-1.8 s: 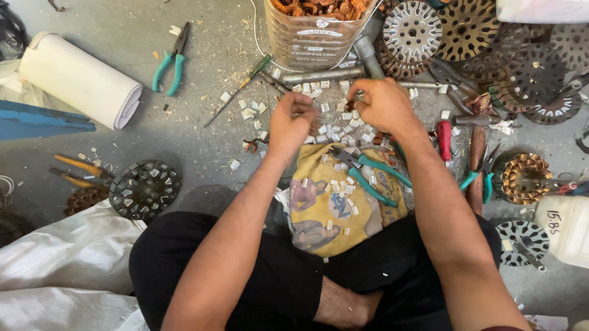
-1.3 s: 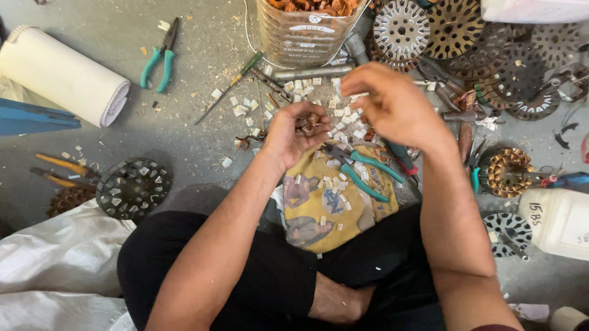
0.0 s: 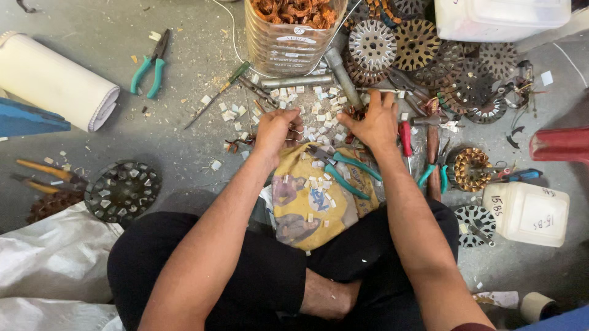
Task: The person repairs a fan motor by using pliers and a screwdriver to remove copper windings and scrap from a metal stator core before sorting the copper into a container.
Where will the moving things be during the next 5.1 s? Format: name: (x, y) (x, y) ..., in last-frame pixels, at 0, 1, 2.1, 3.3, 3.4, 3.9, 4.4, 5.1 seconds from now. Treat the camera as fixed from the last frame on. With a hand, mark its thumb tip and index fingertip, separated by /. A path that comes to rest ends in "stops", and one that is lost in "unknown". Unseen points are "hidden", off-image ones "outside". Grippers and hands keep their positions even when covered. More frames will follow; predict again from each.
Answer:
bunch of copper wire scraps: (293, 131) (296, 137) (296, 138) (304, 136) (305, 135) (283, 114) (287, 120) (291, 126)
left hand: (297, 111)/(296, 121) (301, 118)/(301, 124) (302, 120)/(302, 126) (305, 111)/(328, 126) (306, 110)/(325, 127) (272, 86)/(296, 91) (283, 102)/(305, 95) (289, 107)/(305, 107)
right hand: (339, 120)/(371, 92) (349, 127)/(347, 103) (350, 121)/(355, 109) (340, 141)/(341, 125) (343, 138)/(343, 121) (352, 144)/(350, 134) (345, 152)/(346, 142) (348, 147)/(345, 143)

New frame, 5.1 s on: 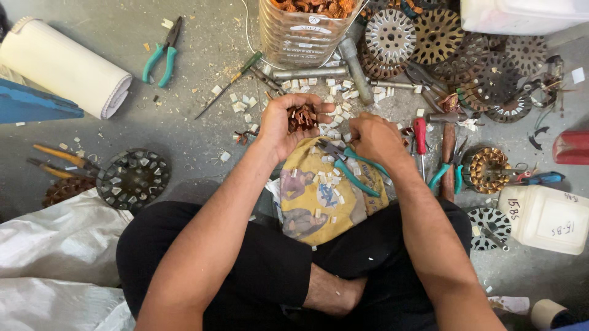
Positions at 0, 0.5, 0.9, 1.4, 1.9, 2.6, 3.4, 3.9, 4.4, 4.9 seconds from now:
bunch of copper wire scraps: (302, 118) (303, 121) (320, 139) (304, 125) (316, 135) (304, 128) (308, 132) (325, 142) stops
left hand: (301, 98)/(318, 99) (301, 99)/(319, 106) (321, 115)/(337, 126) (303, 104)/(318, 111) (317, 112)/(332, 123) (302, 104)/(314, 114) (308, 109)/(319, 118) (332, 119)/(343, 135) (331, 116)/(340, 131) (328, 118)/(338, 132)
right hand: (359, 142)/(357, 138) (358, 134)/(364, 127) (349, 123)/(345, 118) (359, 143)/(358, 132) (349, 142)/(351, 129) (415, 113)/(431, 101) (368, 126)/(372, 119) (392, 114)/(398, 106) (412, 150)/(410, 139) (407, 152)/(415, 147)

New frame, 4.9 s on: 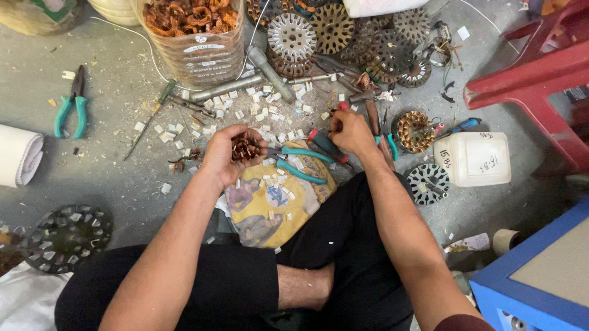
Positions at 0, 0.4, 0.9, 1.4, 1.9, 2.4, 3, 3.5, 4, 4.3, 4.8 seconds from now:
bunch of copper wire scraps: (245, 149) (263, 158) (255, 156) (246, 153) (246, 151) (246, 150) (259, 157) (256, 152) (242, 145) (238, 141) (172, 45)
left hand: (243, 126)/(256, 136) (258, 138)/(276, 144) (257, 135)/(272, 145) (246, 133)/(258, 140) (244, 130)/(256, 139) (243, 131)/(255, 138) (258, 136)/(271, 144) (252, 131)/(271, 137) (237, 123)/(255, 129) (232, 119)/(250, 126) (144, 14)/(168, 15)
right hand: (331, 136)/(336, 129) (280, 158)/(280, 150) (361, 109)/(364, 107) (307, 116)/(310, 105) (306, 145)/(304, 138) (308, 150)/(307, 140) (278, 150)/(276, 141) (287, 131)/(276, 120) (313, 142)/(313, 136) (310, 143)/(312, 138) (318, 138)/(321, 136)

